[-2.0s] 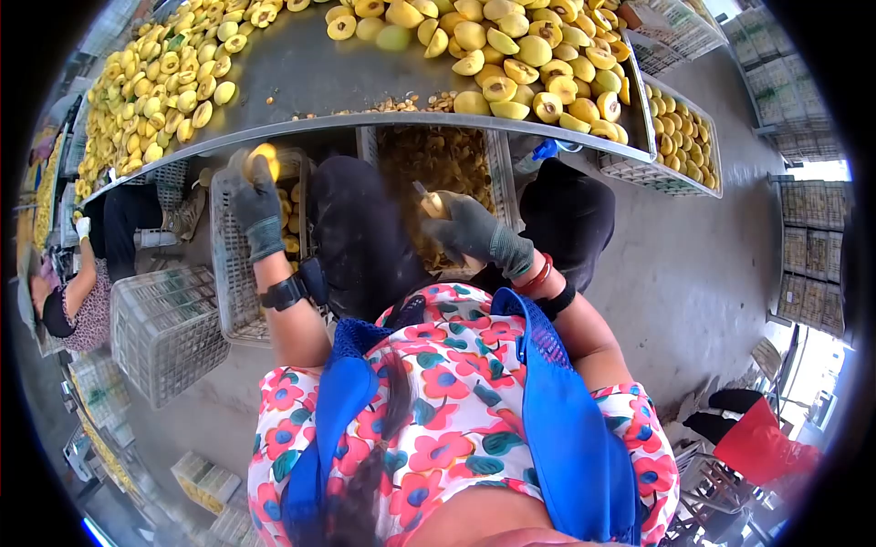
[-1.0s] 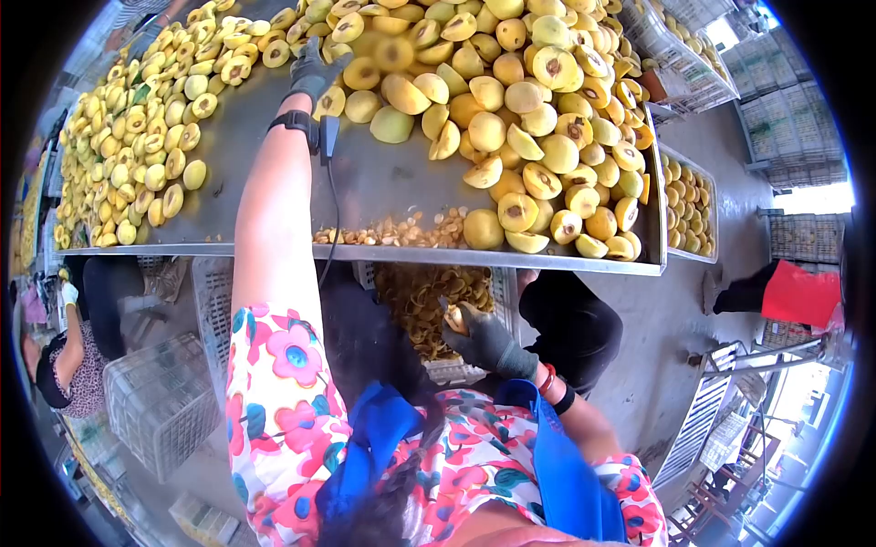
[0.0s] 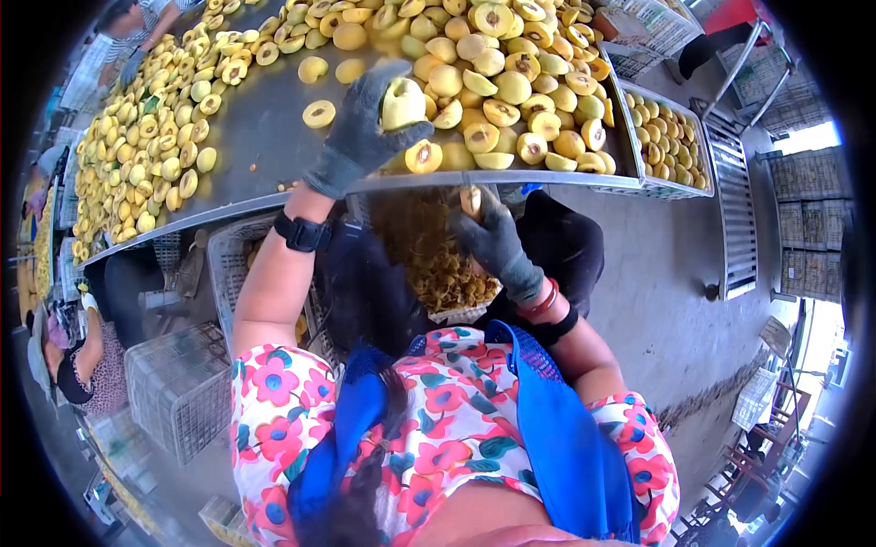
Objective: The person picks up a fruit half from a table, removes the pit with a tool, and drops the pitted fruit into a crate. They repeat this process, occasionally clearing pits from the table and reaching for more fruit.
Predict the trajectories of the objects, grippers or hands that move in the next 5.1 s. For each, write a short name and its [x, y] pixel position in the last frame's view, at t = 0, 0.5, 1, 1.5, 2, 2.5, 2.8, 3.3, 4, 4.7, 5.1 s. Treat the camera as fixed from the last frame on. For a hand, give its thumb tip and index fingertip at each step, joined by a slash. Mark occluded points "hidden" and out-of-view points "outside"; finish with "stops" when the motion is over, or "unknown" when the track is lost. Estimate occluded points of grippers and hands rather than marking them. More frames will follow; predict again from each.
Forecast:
wooden-handled pitting tool: [471, 201] [487, 229] [462, 250] [452, 256] [450, 258] [454, 258] [444, 266] [440, 271] [428, 283] [415, 295] [427, 284]
yellow peach half: [402, 107] [443, 229] [408, 224] [425, 237] [429, 235] [435, 242] [428, 259] [432, 254] [424, 258] [410, 264] [241, 259]
left hand: [431, 132]/[403, 71] [449, 248]/[438, 187] [408, 222]/[394, 194] [419, 243]/[405, 210] [428, 252]/[407, 207] [420, 252]/[425, 211] [415, 256]/[426, 218] [413, 241]/[437, 223] [393, 241]/[420, 229] [375, 243]/[412, 230] [230, 248]/[229, 242]
right hand: [455, 215]/[456, 207] [469, 239]/[464, 229] [445, 268]/[447, 254] [433, 274]/[434, 257] [434, 275]/[429, 265] [437, 276]/[430, 270] [427, 285]/[423, 274] [426, 288]/[424, 278] [414, 304]/[415, 302] [410, 323]/[412, 322] [422, 306]/[427, 304]

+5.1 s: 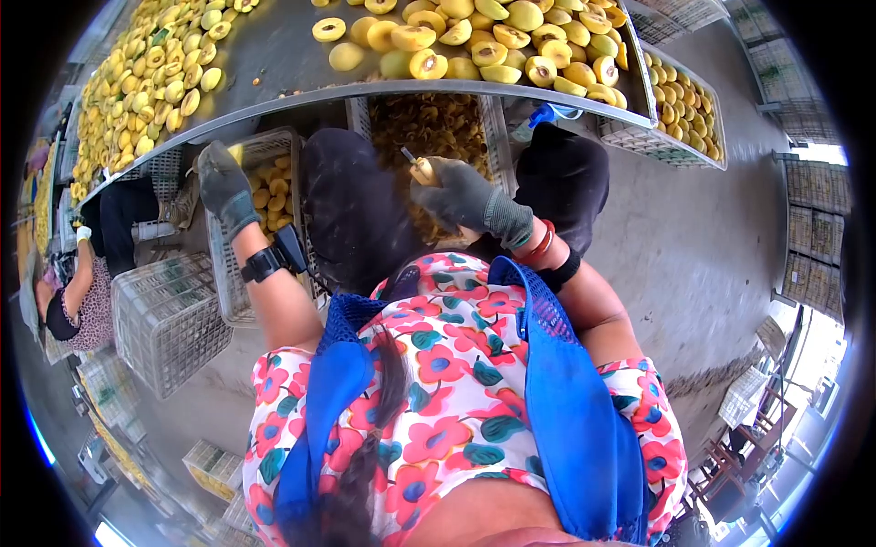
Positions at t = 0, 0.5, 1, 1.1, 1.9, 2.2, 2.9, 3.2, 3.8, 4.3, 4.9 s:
wooden-handled pitting tool: [422, 171] [438, 167] [459, 139] [465, 127] [457, 135] [448, 143] [440, 160] [428, 160] [421, 153] [447, 161] [458, 168]
yellow peach half: [427, 64] [431, 61] [438, 55] [437, 67] [427, 105] [431, 112] [426, 126] [420, 121] [315, 120] [249, 177] hidden
left hand: [223, 142]/[223, 139] [437, 65]/[411, 58] [444, 60]/[420, 47] [442, 71]/[425, 53] [434, 103]/[425, 79] [437, 112]/[427, 86] [417, 123]/[430, 104] [402, 111]/[420, 96] [279, 120]/[312, 100] [237, 172]/[244, 163] [259, 198]/[260, 200]
right hand: [414, 194]/[420, 194] [427, 184]/[428, 173] [444, 156]/[458, 142] [447, 142]/[464, 129] [441, 156]/[433, 147] [432, 161]/[430, 166] [432, 185]/[438, 191] [418, 183]/[427, 189] [410, 174]/[414, 176] [435, 176]/[440, 176] [444, 179]/[449, 178]

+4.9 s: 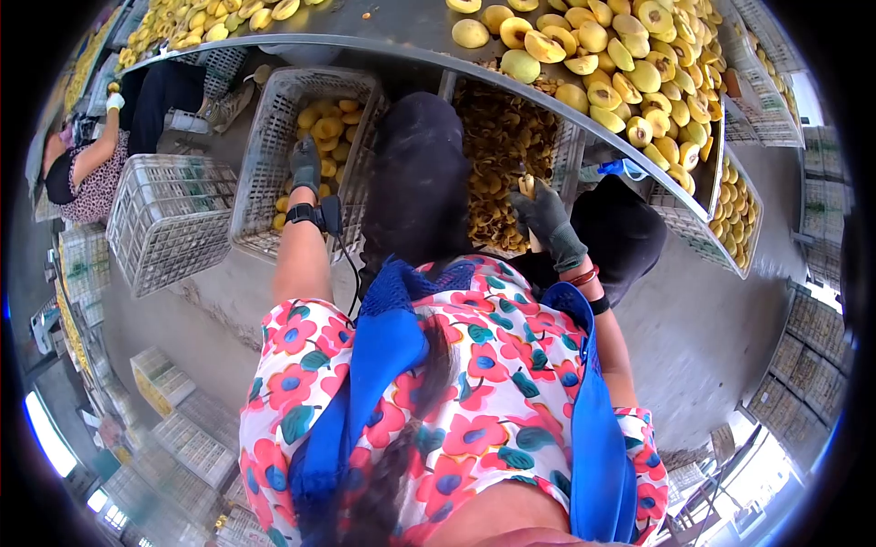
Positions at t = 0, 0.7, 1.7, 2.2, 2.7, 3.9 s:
wooden-handled pitting tool: [527, 189] [555, 203] hidden hidden hidden hidden
left hand: [308, 136]/[307, 138] [330, 166]/[329, 165] [377, 207]/[377, 204] [372, 217]/[372, 215] [369, 213]/[369, 212] [351, 203]/[347, 183]
right hand: [511, 195]/[514, 195] [540, 207]/[544, 206] [566, 290]/[566, 258] [560, 306]/[561, 280] [550, 282]/[549, 269] [543, 297]/[543, 298]

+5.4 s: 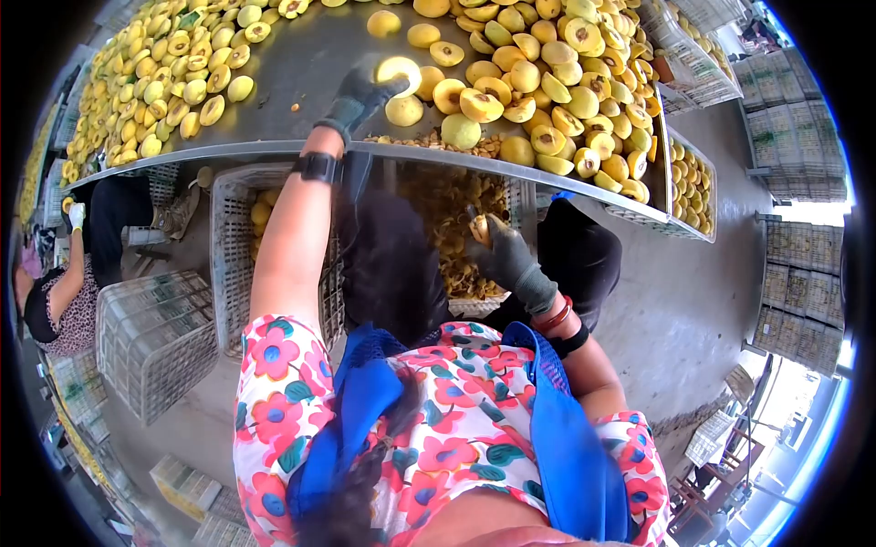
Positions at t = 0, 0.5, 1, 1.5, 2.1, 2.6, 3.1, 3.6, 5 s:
wooden-handled pitting tool: [480, 228] [481, 186] [477, 184] [473, 198] [465, 200] [466, 206] [466, 200] [463, 205] [457, 210]
yellow peach half: [398, 75] [475, 181] [505, 197] [500, 202] [493, 208] [496, 224] [492, 211] [484, 207] [275, 174]
left hand: [405, 80]/[393, 63] [443, 150]/[444, 115] [470, 168]/[463, 127] [463, 161]/[474, 136] [464, 170]/[472, 142] [456, 175]/[478, 145] [450, 159]/[477, 140] [453, 161]/[476, 147] [258, 156]/[250, 144]
right hand: [468, 241]/[478, 231] [464, 207]/[479, 179] [454, 203]/[465, 187] [456, 224]/[453, 220] [449, 223]/[449, 218] [449, 239]/[446, 224] [455, 216]/[455, 193] [447, 224]/[446, 220] [447, 230]/[451, 222]

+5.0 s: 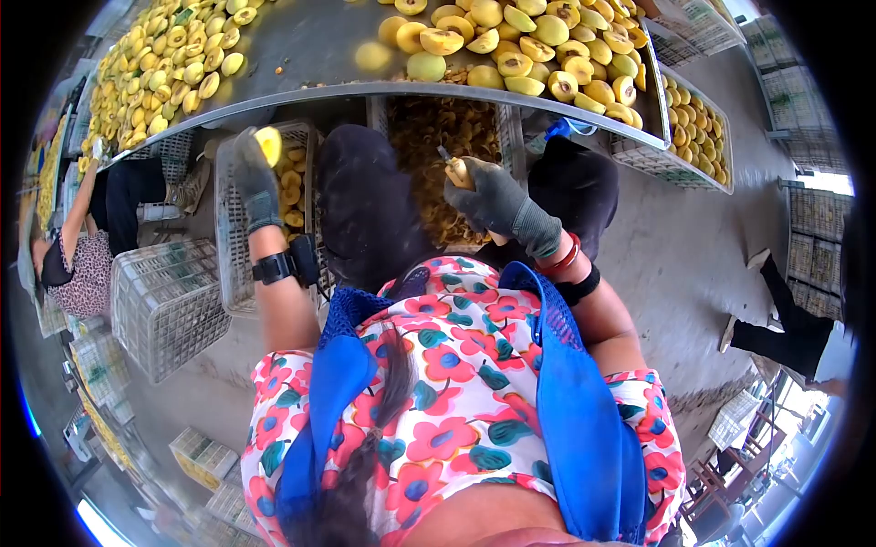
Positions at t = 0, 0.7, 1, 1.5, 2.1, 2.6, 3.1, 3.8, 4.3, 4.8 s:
wooden-handled pitting tool: [457, 172] [468, 183] [474, 175] [496, 127] [487, 138] [482, 134] [477, 134] [476, 145] [469, 149] [464, 156]
yellow peach half: [441, 41] [449, 41] [460, 49] [493, 90] [492, 105] [492, 99] [480, 102] [470, 113] [459, 118] [450, 126]
left hand: [257, 138]/[250, 129] [463, 39]/[428, 36] [466, 62]/[433, 38] [467, 101]/[454, 68] [459, 108]/[451, 80] [462, 113]/[443, 78] [460, 112]/[441, 76] [457, 122]/[439, 83] [453, 128]/[437, 91] [441, 129]/[431, 90]
right hand: [449, 193]/[452, 186] [462, 199]/[465, 185] [461, 192]/[471, 177] [481, 138]/[496, 120] [466, 151]/[470, 152] [466, 154]/[463, 156] [461, 154]/[463, 161] [461, 167]/[463, 175] [458, 172]/[460, 176] [453, 183]/[455, 188]

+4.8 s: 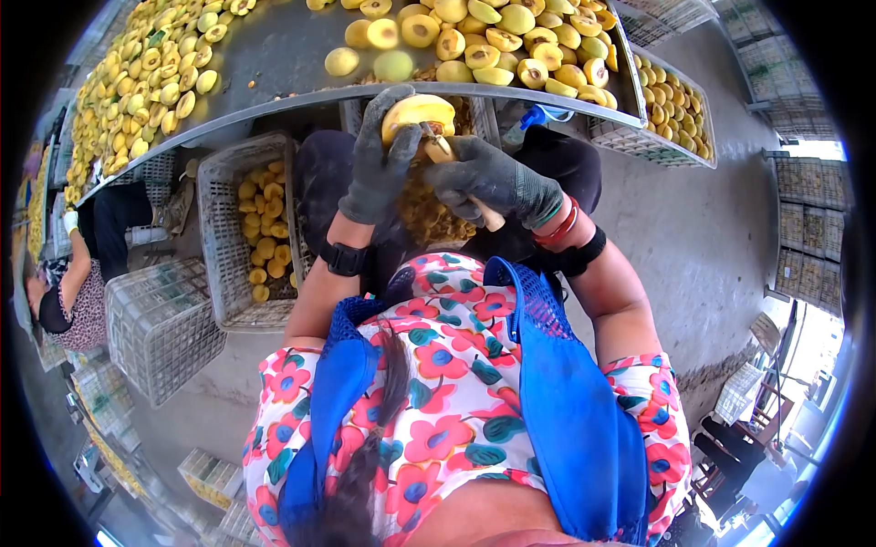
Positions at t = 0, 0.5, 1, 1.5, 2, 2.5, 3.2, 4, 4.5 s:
wooden-handled pitting tool: [441, 152] [433, 146] [435, 158] [432, 159] [434, 163] [440, 173] [448, 177] [454, 165] [438, 131]
yellow peach half: [418, 120] [414, 116] [417, 120] [388, 115] [281, 139] [248, 192] hidden hidden hidden
yellow peach half: [341, 62] [341, 62] [341, 62] [341, 62] [341, 62] [341, 62] [341, 62] [351, 47] [402, 97]
left hand: [415, 127]/[403, 89] [410, 124]/[391, 93] [406, 129]/[408, 95] [383, 123]/[380, 94] [287, 146]/[273, 125] [243, 190]/[233, 186] [226, 166]/[225, 158] [354, 44]/[353, 36] [376, 119]/[383, 83]
right hand: [432, 179]/[435, 184] [421, 174]/[424, 177] [422, 178]/[444, 191] [418, 177]/[434, 187] [425, 182]/[432, 188] [432, 191]/[442, 199] [438, 193]/[446, 198] [443, 181]/[449, 183] [423, 147]/[423, 143]

